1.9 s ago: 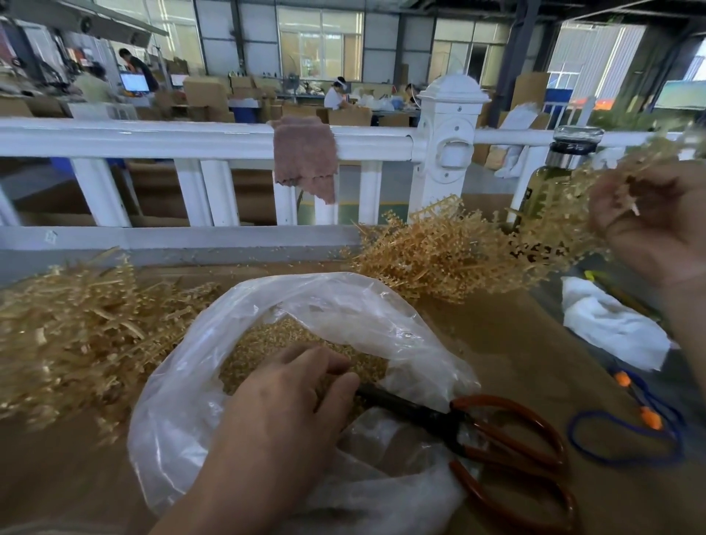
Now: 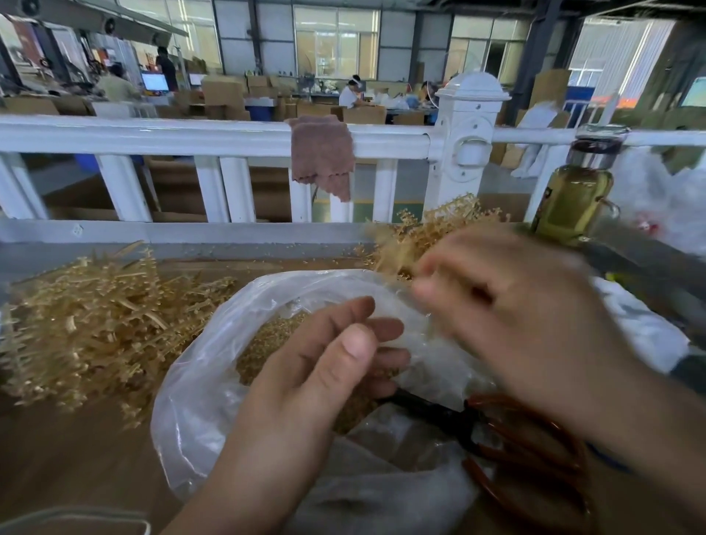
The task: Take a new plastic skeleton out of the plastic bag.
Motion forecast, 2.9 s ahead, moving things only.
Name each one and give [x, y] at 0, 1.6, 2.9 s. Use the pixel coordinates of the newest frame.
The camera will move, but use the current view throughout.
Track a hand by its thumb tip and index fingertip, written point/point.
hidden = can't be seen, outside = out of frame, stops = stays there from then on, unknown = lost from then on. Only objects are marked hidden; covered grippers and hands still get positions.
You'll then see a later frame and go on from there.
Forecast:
golden branched plastic skeleton: hidden [330, 346] [389, 337]

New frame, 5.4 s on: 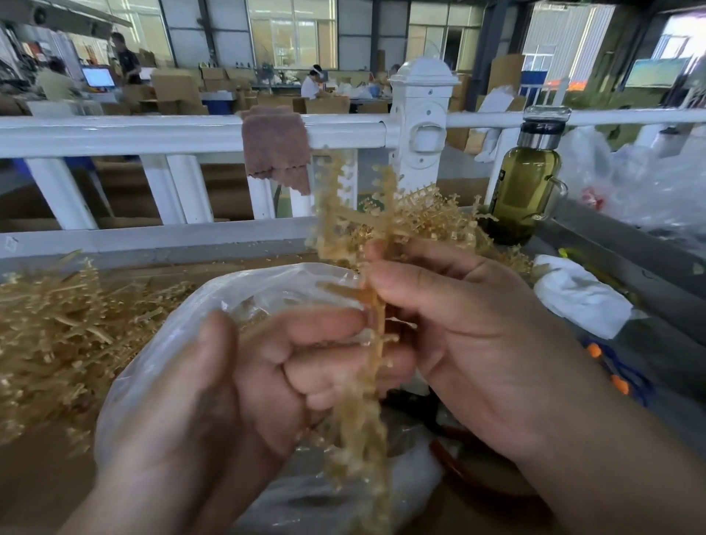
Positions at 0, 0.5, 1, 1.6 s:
golden branched plastic skeleton: [366, 320] [313, 320] [301, 328] [295, 321]
right hand: [367, 280]/[358, 282] [332, 297]/[335, 287] [424, 370]/[409, 323] [425, 384]/[386, 347]

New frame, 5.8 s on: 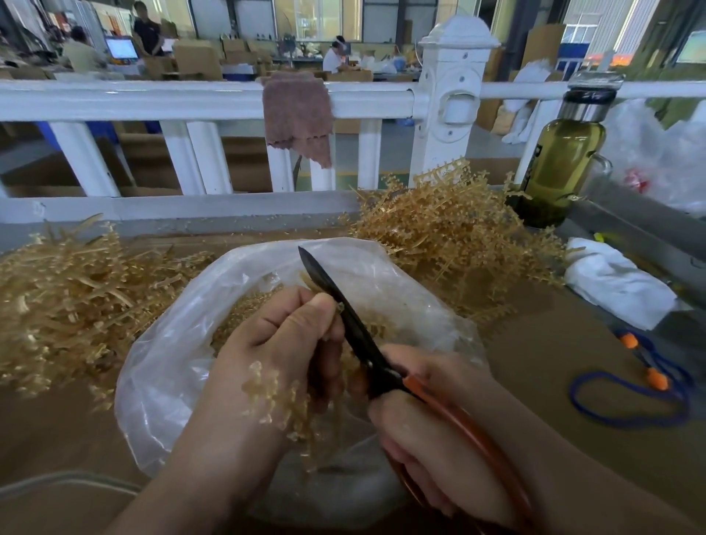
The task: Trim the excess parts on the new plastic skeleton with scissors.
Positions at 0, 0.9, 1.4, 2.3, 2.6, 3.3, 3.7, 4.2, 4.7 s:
red-handled scissors: [392, 381] [399, 297] [442, 286] [429, 303] [439, 294] [448, 292] [453, 340] [456, 361] [454, 359]
golden branched plastic skeleton: [314, 364] [324, 312] [365, 302] [350, 347] [327, 323] [267, 312] [290, 312] [299, 311] [301, 311]
left hand: [329, 302]/[331, 343] [303, 286]/[311, 283] [359, 347]/[348, 298] [363, 332]/[370, 344] [334, 311]/[331, 316] [306, 295]/[297, 304] [311, 300]/[323, 313] [319, 301]/[330, 299] [323, 303]/[336, 310]
right hand: [356, 392]/[369, 402] [337, 311]/[346, 255] [399, 309]/[398, 326] [383, 322]/[376, 281] [404, 306]/[392, 266] [410, 302]/[392, 261] [414, 373]/[393, 308] [425, 419]/[389, 327] [394, 389]/[382, 337]

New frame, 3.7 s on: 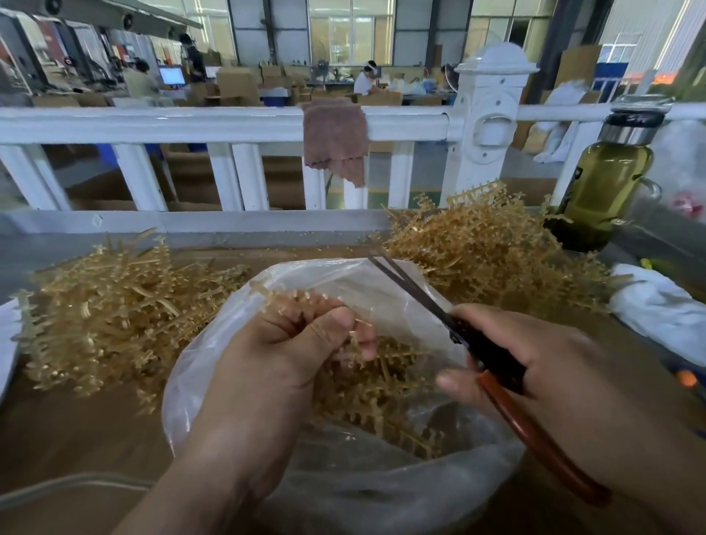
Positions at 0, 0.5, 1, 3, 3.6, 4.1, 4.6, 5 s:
red-handled scissors: [491, 362] [493, 384] [490, 381] [491, 387] stops
left hand: [347, 314]/[357, 328] [354, 316]/[363, 314] [358, 318]/[370, 325] [350, 323]/[369, 321] [355, 335]/[370, 330] [361, 342]/[377, 339] [359, 342]/[377, 335] [339, 313]/[358, 327]
right hand: [451, 393]/[427, 326] [461, 441]/[421, 345] [428, 409]/[414, 354] [442, 417]/[447, 380] [443, 419]/[448, 389] [446, 426]/[449, 393] [447, 423]/[457, 399] [445, 420]/[468, 399]

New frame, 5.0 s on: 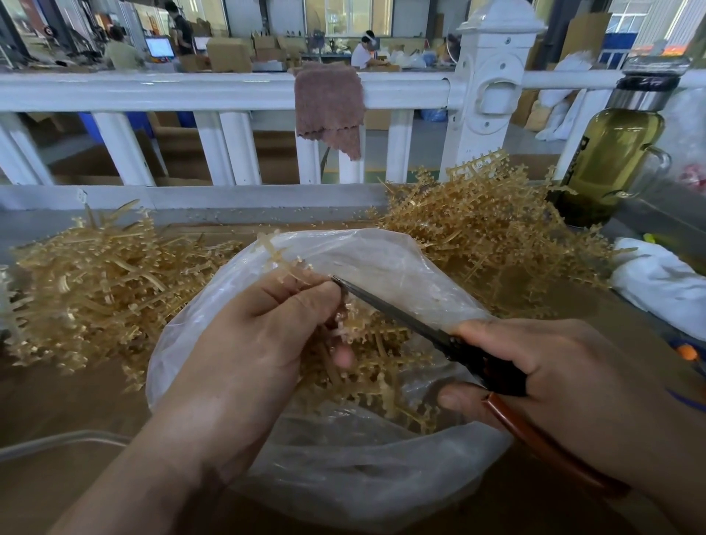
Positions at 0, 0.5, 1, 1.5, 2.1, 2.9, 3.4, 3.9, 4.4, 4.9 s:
golden branched plastic skeleton: [329, 307] [343, 314] [342, 314] [345, 313] [350, 308] [356, 312] stops
left hand: [332, 289]/[352, 305] [348, 300]/[353, 324] [346, 301]/[351, 324] [348, 286]/[354, 314] [354, 292]/[333, 301] [355, 296]/[339, 304] [345, 282]/[352, 307] [353, 279]/[356, 313] [344, 283]/[352, 313] [339, 263]/[359, 302]
right hand: [441, 399]/[465, 378] [443, 394]/[450, 368] [445, 392]/[456, 374] [438, 403]/[441, 366] [451, 395]/[441, 349] [442, 396]/[461, 368] [449, 390]/[459, 369] [447, 391]/[453, 356] [444, 388]/[457, 368] [444, 386]/[452, 370]

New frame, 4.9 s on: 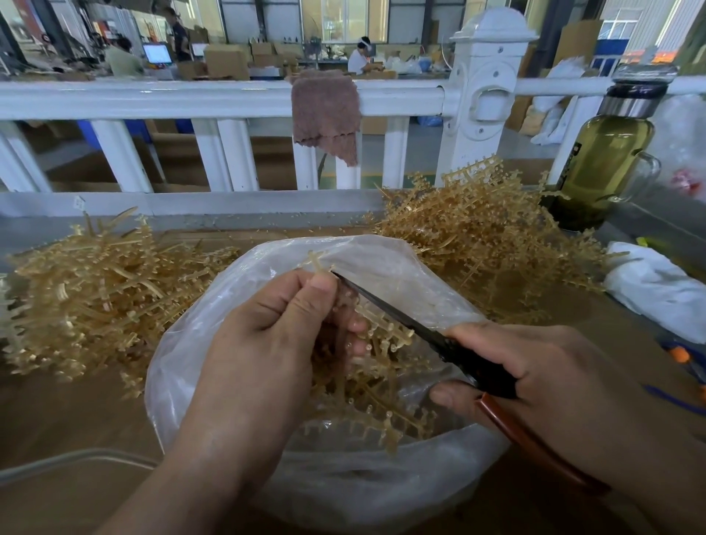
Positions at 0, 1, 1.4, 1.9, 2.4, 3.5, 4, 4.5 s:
red-handled scissors: [478, 368] [465, 372] [459, 373] [460, 371] [459, 371] [458, 372] [455, 375] [475, 335]
golden branched plastic skeleton: [353, 320] [360, 328] [360, 330] [368, 333] [369, 333] [371, 336] [370, 338] [378, 341]
left hand: [336, 270]/[355, 308] [342, 286]/[343, 314] [338, 283]/[345, 312] [339, 283]/[356, 316] [334, 278]/[359, 310] [335, 282]/[363, 311] [335, 286]/[359, 318] [350, 282]/[371, 304]
right hand: [440, 390]/[448, 374] [425, 391]/[422, 354] [423, 395]/[424, 365] [418, 398]/[416, 344] [419, 397]/[416, 348] [420, 387]/[422, 361] [418, 388]/[438, 379] [416, 363]/[411, 303]

